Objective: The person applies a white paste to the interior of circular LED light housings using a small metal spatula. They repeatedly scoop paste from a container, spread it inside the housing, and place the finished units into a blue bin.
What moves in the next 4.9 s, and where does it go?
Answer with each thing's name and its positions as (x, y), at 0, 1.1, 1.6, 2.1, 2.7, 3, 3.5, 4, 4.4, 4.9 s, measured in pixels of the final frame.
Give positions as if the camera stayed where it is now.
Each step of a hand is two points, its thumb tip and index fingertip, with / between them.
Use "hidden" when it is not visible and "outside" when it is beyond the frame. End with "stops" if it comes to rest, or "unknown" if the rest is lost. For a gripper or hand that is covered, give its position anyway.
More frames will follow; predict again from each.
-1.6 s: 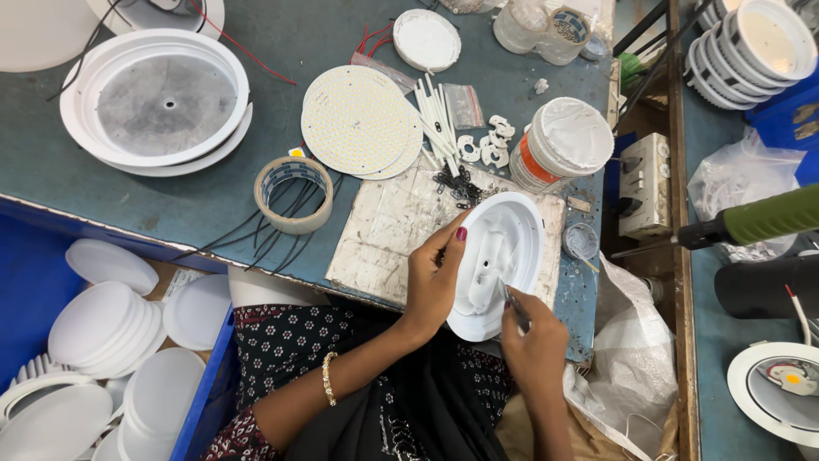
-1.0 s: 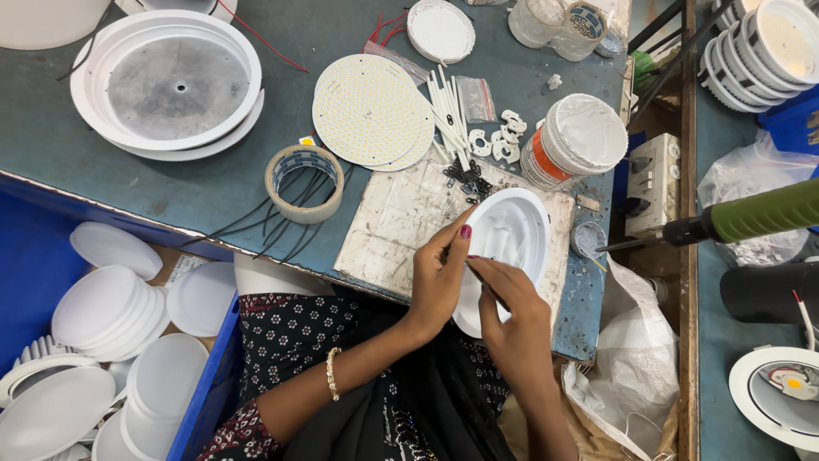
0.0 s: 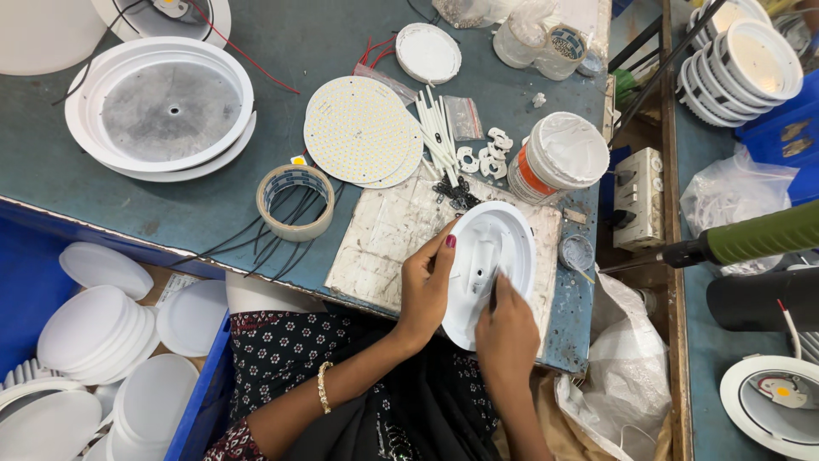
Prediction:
white round light housing: (486, 274) (488, 282) (485, 278) (475, 273) (467, 281) stops
small metal spatula: (494, 291) (511, 288) (505, 265) (507, 302) (619, 147) (572, 139) (556, 152) (605, 133) (593, 150) (611, 127)
round LED board: (357, 128) (357, 128) (357, 128) (357, 128) (357, 128) (351, 128) (348, 123) (418, 104) (450, 163) (475, 176)
left hand: (454, 243)/(463, 221) (454, 253)/(462, 230) (444, 247)/(454, 226) (428, 239)/(434, 223) (428, 143)/(359, 59) (423, 150)/(359, 85) (408, 141)/(353, 73) (391, 53)/(435, 74) (399, 117)/(457, 118) (425, 129)/(482, 128)
right hand: (490, 305)/(502, 277) (517, 291)/(516, 269) (510, 274)/(509, 258) (496, 302)/(498, 286) (621, 154)/(623, 146) (585, 137)/(590, 130) (555, 156)/(557, 151) (614, 133)/(618, 124) (599, 151)/(594, 139) (629, 127)/(628, 117)

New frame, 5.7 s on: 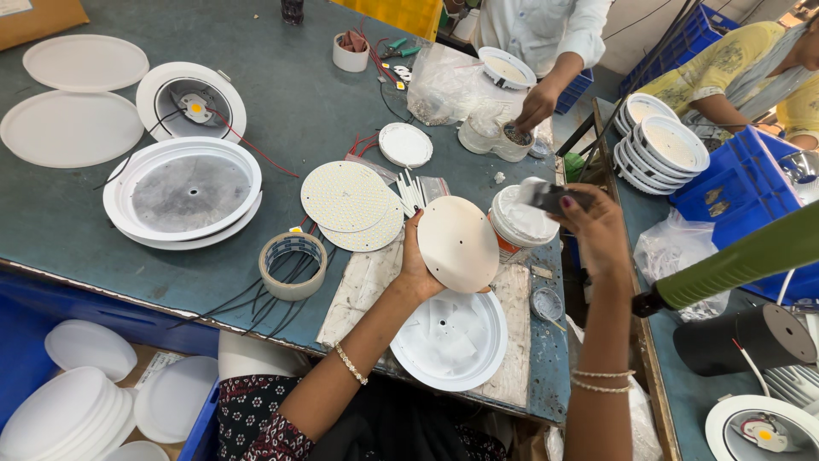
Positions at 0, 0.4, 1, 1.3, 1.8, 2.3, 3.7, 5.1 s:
small metal spatula: (552, 197) (465, 240) (505, 254) (506, 263) (521, 272) (499, 309) (487, 305) (493, 311)
round LED board: (457, 243) (453, 250) (454, 269) (465, 288) (476, 297) (476, 292) (461, 312) (454, 290)
left hand: (416, 209)/(464, 211) (413, 219)/(457, 216) (416, 253)/(460, 260) (440, 278)/(460, 260) (454, 287)/(473, 261) (458, 283)/(477, 261) (424, 269)/(466, 277) (424, 295)/(451, 274)
right hand: (563, 202)/(562, 192) (475, 251)/(473, 224) (503, 262)/(508, 241) (497, 263)/(501, 247) (513, 272)/(520, 252) (483, 306)/(490, 286) (488, 309)/(482, 293) (482, 314)/(485, 299)

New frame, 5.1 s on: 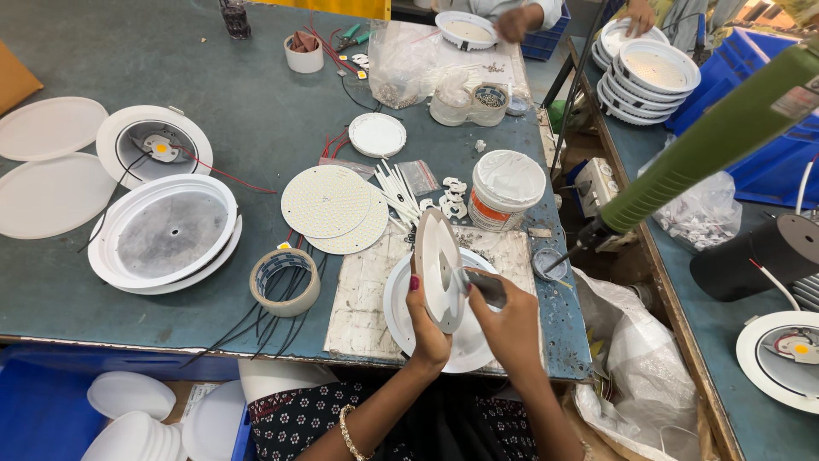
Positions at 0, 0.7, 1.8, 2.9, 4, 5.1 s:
white round light housing: (444, 310) (444, 310) (444, 310) (444, 310) (445, 295) (294, 98)
small metal spatula: (481, 284) (469, 289) (473, 294) (451, 340) (548, 317) (537, 324)
round LED board: (439, 271) (435, 272) (429, 274) (436, 274) (443, 293) (297, 101)
left hand: (411, 283)/(437, 255) (413, 284)/(436, 259) (382, 275)/(423, 255) (387, 262)/(435, 251) (453, 349)/(478, 320) (317, 110)/(306, 68)
right hand: (471, 289)/(472, 274) (456, 291)/(456, 268) (473, 299)/(463, 280) (467, 345)/(452, 325) (541, 318)/(547, 305) (530, 323)/(534, 312)

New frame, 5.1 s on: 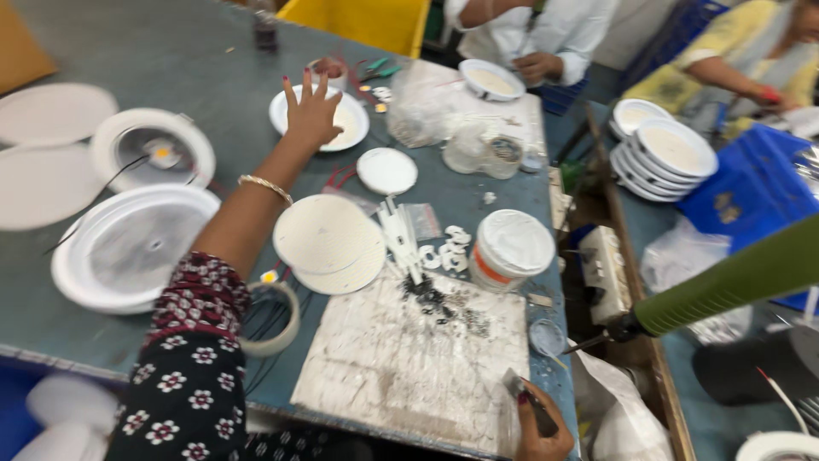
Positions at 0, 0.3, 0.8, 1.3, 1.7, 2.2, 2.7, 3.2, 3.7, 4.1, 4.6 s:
small metal spatula: (529, 401) (528, 394) (520, 395) (517, 401) (522, 400) (528, 229) (522, 236) (517, 242) (545, 229) (554, 229) (485, 297)
white round light housing: (134, 245) (134, 245) (138, 248) (106, 251) (232, 307) (370, 371) (363, 369) (362, 373) (367, 374) (379, 361) (380, 356)
left hand: (340, 133)/(336, 92) (174, 161)/(139, 139) (107, 228)/(85, 222) (75, 192)/(55, 183) (171, 287)/(161, 226) (342, 380)/(327, 353) (327, 336)/(316, 361) (326, 339)/(316, 358) (342, 327)/(334, 345) stops
right hand: (521, 398)/(527, 386) (516, 389)/(521, 374) (515, 396)/(517, 379) (514, 406)/(516, 384) (516, 399)/(518, 382) (523, 231)/(520, 218) (522, 229)/(523, 223) (515, 241)/(518, 232) (548, 229)/(546, 219) (559, 230)/(553, 222) (492, 304)/(484, 291)

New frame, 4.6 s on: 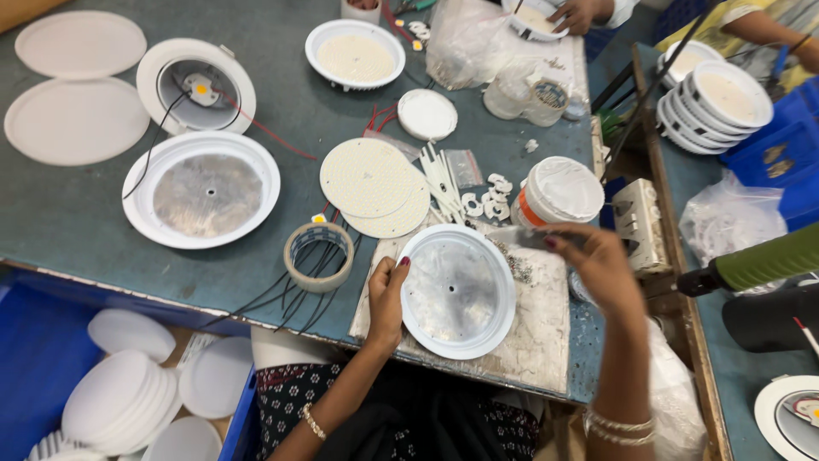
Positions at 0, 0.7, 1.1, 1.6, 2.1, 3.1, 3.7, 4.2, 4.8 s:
small metal spatula: (543, 238) (463, 317) (517, 289) (529, 273) (487, 296) (516, 319) (514, 366) (521, 326) (513, 297)
white round light housing: (454, 291) (455, 292) (461, 295) (488, 307) (492, 304) (500, 307) (509, 310) (504, 315) (500, 318)
left hand: (406, 266)/(398, 284) (404, 266)/(397, 288) (413, 270)/(412, 295) (472, 300)/(465, 272) (469, 281)/(471, 277) (473, 260)/(472, 272) (491, 296)/(491, 259) (477, 288)/(478, 304) (466, 292)/(469, 307)
right hand: (551, 245)/(542, 233) (477, 326)/(465, 304) (513, 290)/(512, 284) (515, 268)/(512, 272) (486, 302)/(482, 274) (523, 329)/(517, 304) (505, 364)/(513, 328) (517, 332)/(514, 308) (511, 307)/(515, 289)

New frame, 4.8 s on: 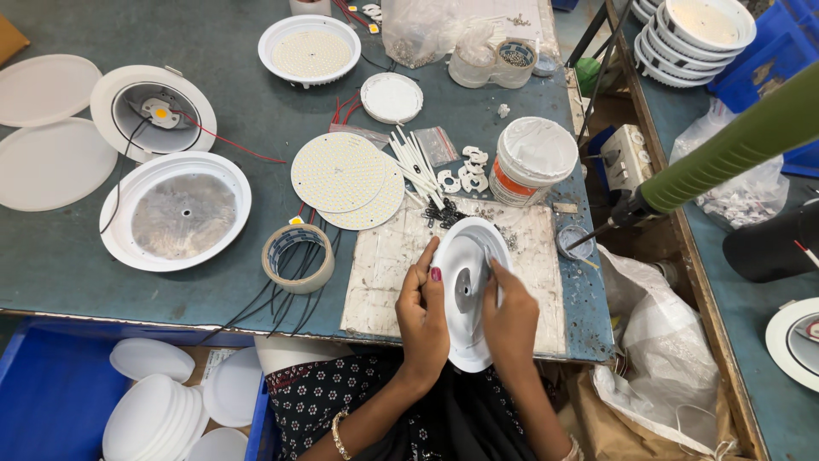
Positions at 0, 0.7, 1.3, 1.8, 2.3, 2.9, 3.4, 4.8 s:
small metal spatula: (491, 270) (488, 247) (461, 253) (480, 302) (479, 336) (485, 336) (504, 307) (477, 345)
left hand: (435, 273)/(441, 288) (439, 282)/(441, 250) (425, 261)/(437, 236) (424, 247)/(442, 242) (424, 242)/(424, 270) (423, 242)/(420, 269) (429, 247)/(431, 269) (422, 266)/(432, 242)
right hand: (491, 280)/(493, 262) (478, 250)/(485, 247) (466, 267)/(461, 240) (487, 311)/(466, 289) (479, 340)/(466, 317) (485, 338)/(475, 317) (505, 311)/(495, 291) (479, 350)/(470, 324)

